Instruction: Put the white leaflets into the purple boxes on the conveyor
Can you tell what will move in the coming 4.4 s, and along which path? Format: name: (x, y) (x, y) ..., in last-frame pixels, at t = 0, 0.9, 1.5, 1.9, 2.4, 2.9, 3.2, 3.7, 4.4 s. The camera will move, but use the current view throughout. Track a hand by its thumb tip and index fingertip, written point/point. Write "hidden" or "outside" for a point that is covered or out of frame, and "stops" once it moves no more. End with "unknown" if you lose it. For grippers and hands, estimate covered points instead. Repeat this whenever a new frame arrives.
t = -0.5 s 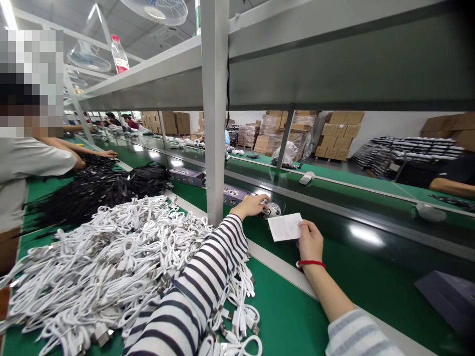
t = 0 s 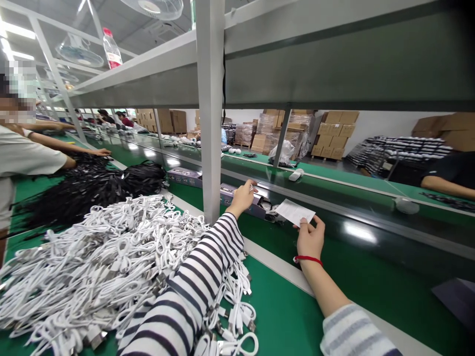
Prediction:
white paper leaflet: (295, 213) (312, 211) (303, 217) hidden hidden hidden hidden hidden hidden
purple product box: (247, 204) (263, 210) (274, 215) (279, 216) (296, 221) (305, 225) (309, 228) (322, 233) (408, 269)
purple product box: (186, 178) (186, 178) (186, 178) (186, 178) (186, 178) (186, 178) (186, 178) (186, 178) (246, 195)
left hand: (251, 191)/(258, 185) (240, 192)/(244, 185) (242, 195)/(246, 188) (246, 196)/(249, 191) (254, 198)/(259, 200) (270, 205)/(270, 205) (275, 209)/(276, 207) (289, 216)/(292, 214) (271, 188)/(268, 185)
right hand: (302, 218)/(310, 216) (320, 220)/(328, 211) (312, 222)/(312, 217) (315, 220)/(319, 215) (359, 229)/(356, 230) (342, 222)/(345, 221) (344, 225)/(349, 226) (360, 234)/(358, 228) outside/(464, 336)

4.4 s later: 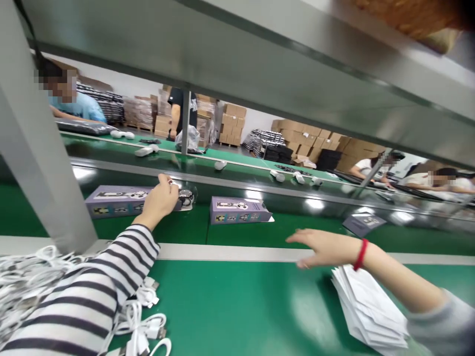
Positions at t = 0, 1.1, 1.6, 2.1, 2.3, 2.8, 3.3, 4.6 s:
purple product box: (126, 202) (148, 209) (161, 211) (168, 215) (161, 218) (186, 218) (212, 213) (244, 214)
white paper leaflet: (375, 302) (375, 302) (363, 288) (345, 267) (280, 236) (245, 187) (251, 201) hidden
left hand: (173, 184)/(170, 181) (201, 205)/(207, 202) (205, 213)/(214, 203) (211, 214)/(218, 204) (229, 212)/(232, 205) (214, 196)/(215, 193) (203, 200)/(202, 197) (225, 227)/(224, 202)

